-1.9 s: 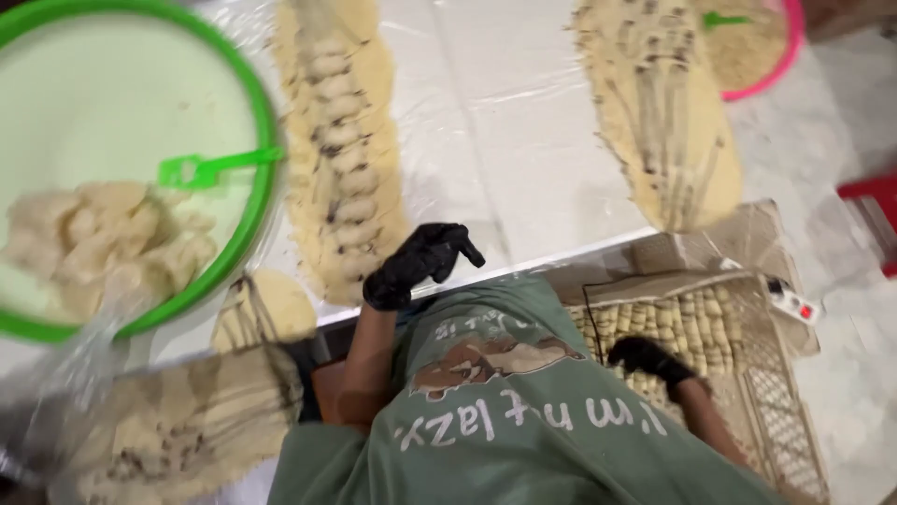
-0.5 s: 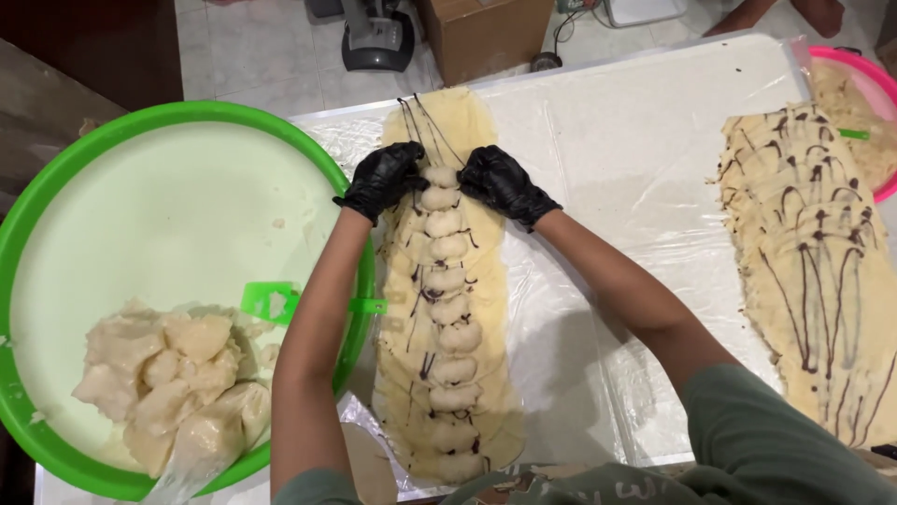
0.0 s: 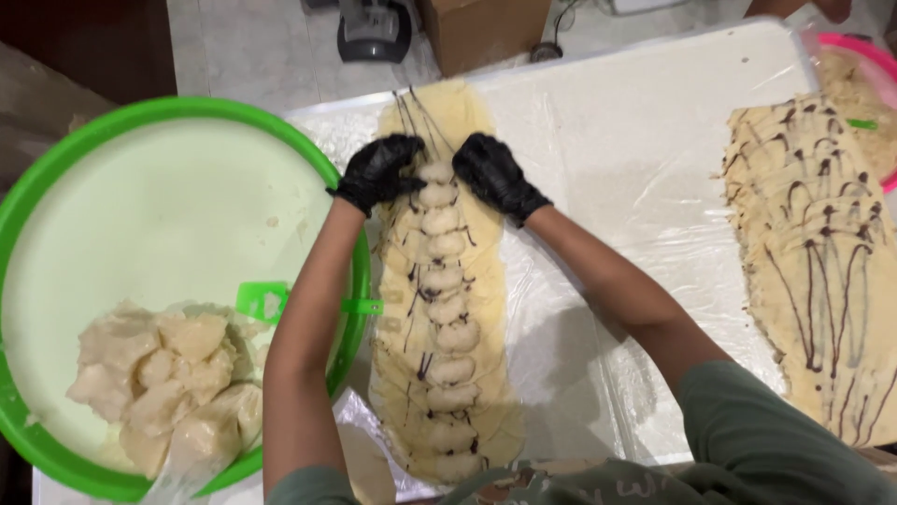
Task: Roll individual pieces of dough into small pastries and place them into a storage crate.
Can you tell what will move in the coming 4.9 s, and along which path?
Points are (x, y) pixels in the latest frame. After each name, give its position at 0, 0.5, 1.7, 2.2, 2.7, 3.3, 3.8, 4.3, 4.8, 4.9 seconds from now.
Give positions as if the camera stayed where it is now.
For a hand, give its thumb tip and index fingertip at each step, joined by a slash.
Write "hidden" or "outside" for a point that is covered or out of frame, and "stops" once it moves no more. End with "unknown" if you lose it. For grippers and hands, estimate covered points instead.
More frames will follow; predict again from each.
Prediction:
chocolate-striped dough pastry: (436, 166) (436, 160) (431, 139) (436, 136) (438, 136) (435, 141) (417, 133) (415, 139) (434, 127) (432, 127)
left hand: (425, 182)/(423, 137) (428, 148)/(417, 138) (428, 160)/(408, 124) (402, 155)/(399, 137) (402, 144)/(405, 122) (402, 158)/(401, 135) (404, 151)/(393, 144) (399, 126)/(402, 127) (425, 156)/(439, 137) (425, 161)/(441, 141)
right hand: (457, 161)/(455, 147) (457, 162)/(448, 151) (434, 159)/(448, 117) (483, 150)/(477, 129) (479, 153)/(473, 128) (482, 130)/(484, 130) (430, 140)/(423, 117) (437, 142)/(426, 119) (453, 117)/(449, 106) (448, 111)/(452, 105)

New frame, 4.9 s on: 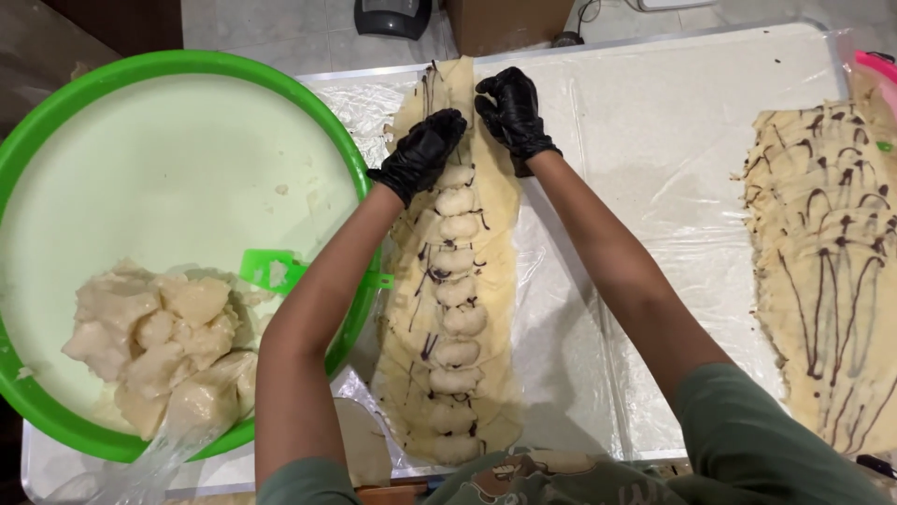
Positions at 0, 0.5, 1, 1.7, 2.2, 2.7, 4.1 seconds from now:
chocolate-striped dough pastry: (457, 104) (443, 102) (448, 113) (445, 95) (453, 90) (450, 61) (614, 182)
left hand: (443, 141)/(461, 121) (444, 144)/(460, 120) (429, 123)/(445, 109) (432, 102)/(427, 88) (445, 107)/(441, 71) (437, 58)/(426, 42) (577, 168)/(594, 129)
right hand: (473, 90)/(477, 83) (437, 89)/(465, 82) (446, 95)/(468, 103) (452, 99)/(453, 74) (469, 99)/(463, 73) (464, 54)/(463, 23) (648, 177)/(613, 143)

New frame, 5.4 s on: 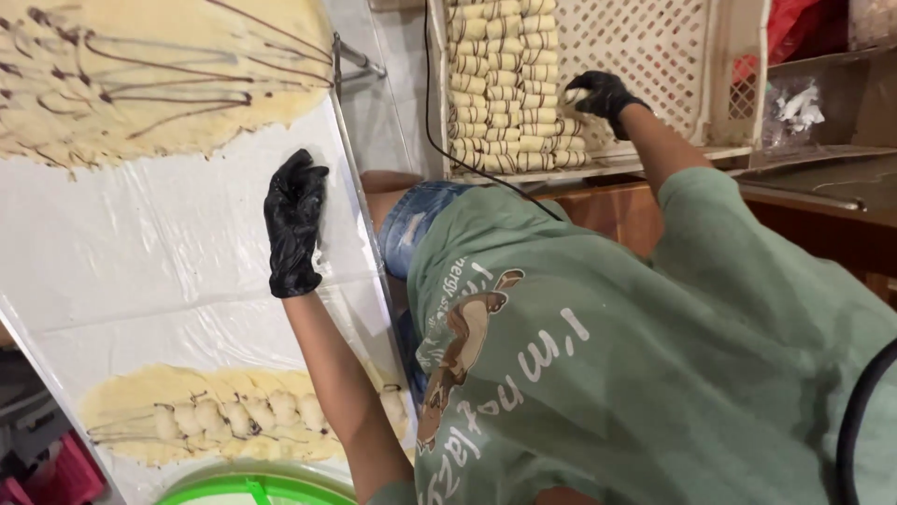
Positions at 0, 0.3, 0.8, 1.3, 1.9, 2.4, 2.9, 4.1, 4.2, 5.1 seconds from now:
chocolate-striped dough pastry: (577, 98) (561, 105) (556, 106) hidden hidden hidden hidden hidden hidden hidden
chocolate-striped dough pastry: (157, 419) (157, 419) (157, 419) (157, 419) (160, 426) (163, 432) (151, 460) (147, 463) (153, 464) outside
left hand: (308, 181)/(299, 154) (314, 190)/(301, 162) (302, 225)/(295, 204) (288, 247)/(284, 227) (126, 504)/(123, 491) (169, 452)/(131, 464) (158, 459)/(117, 473) (135, 476)/(120, 487) (150, 466)/(130, 474) outside
right hand: (574, 104)/(566, 82) (558, 109)/(552, 88) (560, 108)/(548, 90) (545, 122)/(544, 104) (518, 39)/(526, 5) (116, 379)/(82, 374) (127, 464)/(78, 475) (168, 450)/(130, 463) (164, 451)/(134, 465) (125, 374)/(90, 378)

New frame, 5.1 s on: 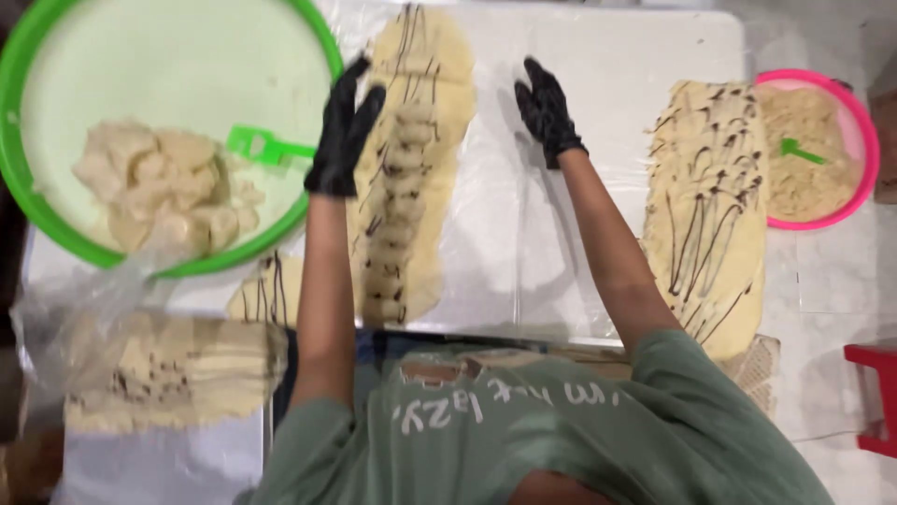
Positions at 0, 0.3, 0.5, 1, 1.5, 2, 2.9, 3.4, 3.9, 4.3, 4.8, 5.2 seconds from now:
chocolate-striped dough pastry: (415, 67) (428, 62) (427, 57) (422, 57) (418, 59) (420, 54) (423, 51) (422, 56) (437, 60) (427, 53) (430, 44) (417, 43)
left hand: (378, 92)/(364, 63) (417, 76)/(404, 51) (420, 78)/(408, 43) (419, 77)/(406, 44) (398, 63)/(389, 51) (413, 58)/(436, 58) (411, 69)/(424, 49) (432, 69)/(426, 50) (438, 62)/(431, 39) (419, 8)/outside (432, 42)/(424, 14) (417, 33)/(413, 3)
right hand: (511, 90)/(520, 64) (441, 88)/(455, 54) (428, 81)/(449, 45) (429, 79)/(451, 43) (455, 86)/(460, 63) (455, 79)/(460, 62) (430, 45)/(446, 58) (426, 45)/(439, 57) (461, 82)/(461, 58) (454, 58)/(452, 49) (397, 63)/(413, 49) (413, 68)/(417, 41)

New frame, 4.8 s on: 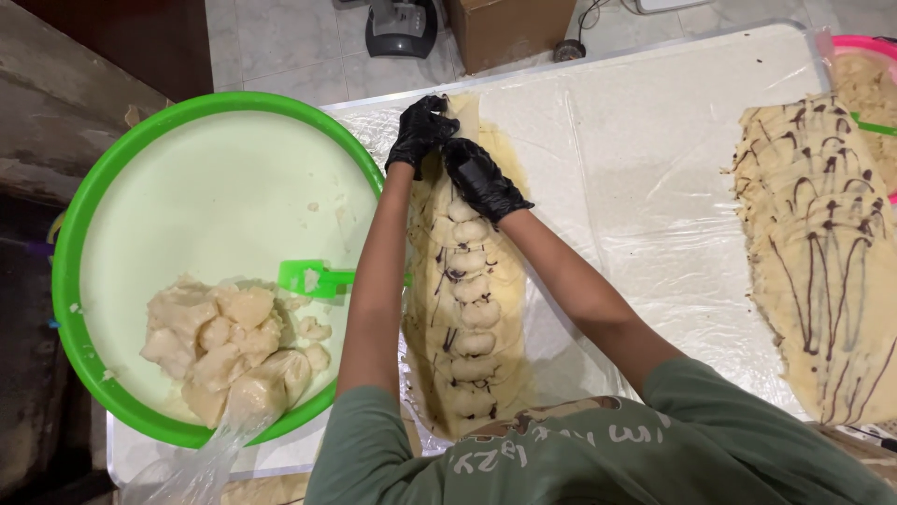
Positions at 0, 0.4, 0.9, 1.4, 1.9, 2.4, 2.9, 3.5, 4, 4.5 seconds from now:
chocolate-striped dough pastry: (461, 132) (452, 139) (455, 124) (456, 117) (450, 94) (522, 118) (570, 234) (591, 241) stops
green plastic spatula: (331, 279) (331, 279) (331, 279) (331, 279) (331, 279) (331, 279) (300, 316) (300, 334) stops
left hand: (460, 126)/(445, 101) (446, 125)/(436, 97) (445, 128)/(433, 101) (450, 130)/(445, 96) (441, 83)/(428, 63) (418, 262)/(412, 219) (390, 370)/(374, 338) (444, 230)/(438, 210) (454, 218)/(450, 192) (445, 199)/(433, 182)
right hand: (432, 159)/(443, 139) (453, 166)/(452, 138) (453, 126)/(466, 106) (461, 128)/(464, 101) (447, 86)/(455, 77) (522, 108)/(517, 98) (563, 227)/(562, 209) (485, 207)/(497, 198) (480, 205)/(480, 190) (463, 191)/(462, 175)

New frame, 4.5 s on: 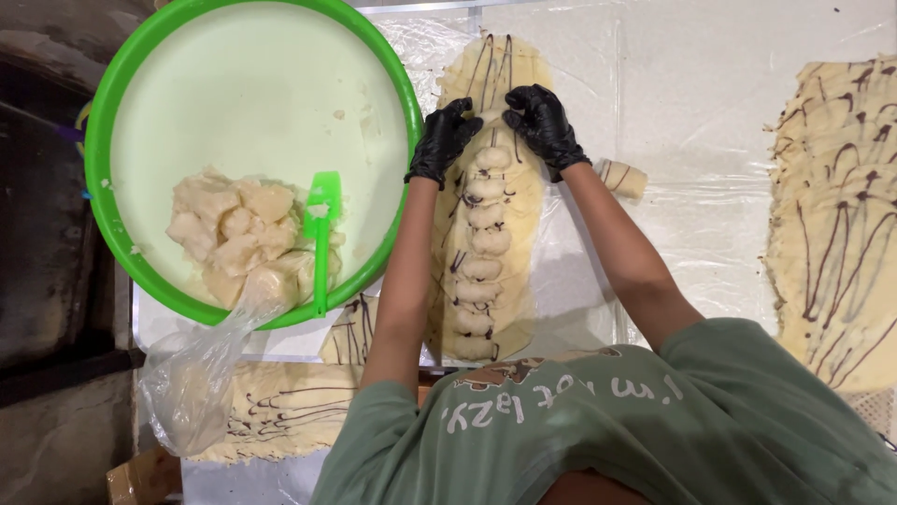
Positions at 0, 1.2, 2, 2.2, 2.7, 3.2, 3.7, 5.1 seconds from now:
chocolate-striped dough pastry: (492, 114) (493, 110) (496, 111) (501, 110) (485, 96) (494, 92) stops
left hand: (480, 123)/(470, 105) (479, 125)/(468, 94) (467, 108)/(458, 104) (458, 105)/(468, 89) (475, 96)/(468, 95) (523, 75)/(510, 49) (498, 57)/(494, 65) (492, 67)/(475, 47)
right hand: (501, 114)/(503, 97) (493, 128)/(513, 88) (542, 113)/(544, 104) (542, 96)/(554, 88) (476, 109)/(478, 94) (490, 140)/(484, 119) (521, 85)/(530, 80) (518, 79)/(514, 61)

